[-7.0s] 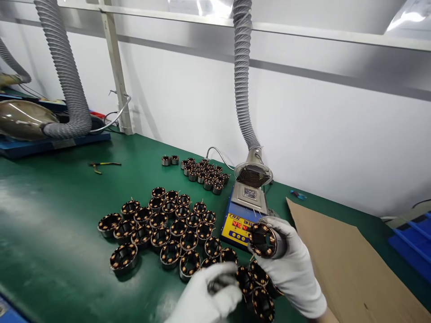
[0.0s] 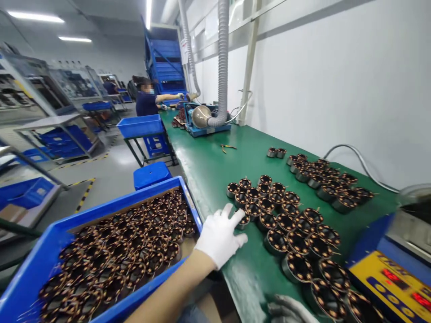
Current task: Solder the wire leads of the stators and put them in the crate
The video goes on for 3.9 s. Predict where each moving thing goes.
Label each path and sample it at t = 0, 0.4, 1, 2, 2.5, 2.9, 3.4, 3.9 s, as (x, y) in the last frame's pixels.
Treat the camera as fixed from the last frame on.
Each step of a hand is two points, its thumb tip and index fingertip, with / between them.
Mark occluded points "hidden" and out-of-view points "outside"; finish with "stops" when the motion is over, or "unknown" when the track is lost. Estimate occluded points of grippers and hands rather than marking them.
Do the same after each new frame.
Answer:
copper-wound stator: (240, 218) (298, 303) outside outside outside outside outside outside
left hand: (240, 233)/(240, 215) (276, 312)/(286, 299) outside outside/(391, 316) outside/(406, 307) outside/(405, 319) outside/(392, 319) outside

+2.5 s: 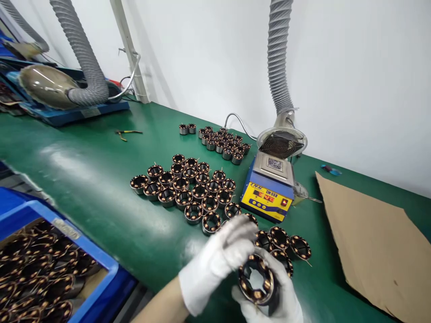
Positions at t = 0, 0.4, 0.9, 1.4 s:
copper-wound stator: (258, 283) (267, 287) (263, 285) (264, 286)
left hand: (254, 235)/(251, 219) (256, 249)/(251, 226) (260, 260)/(250, 228) (259, 249)/(254, 239)
right hand: (243, 283)/(260, 254) (249, 282)/(273, 261) (244, 283)/(267, 263) (245, 286)/(269, 264)

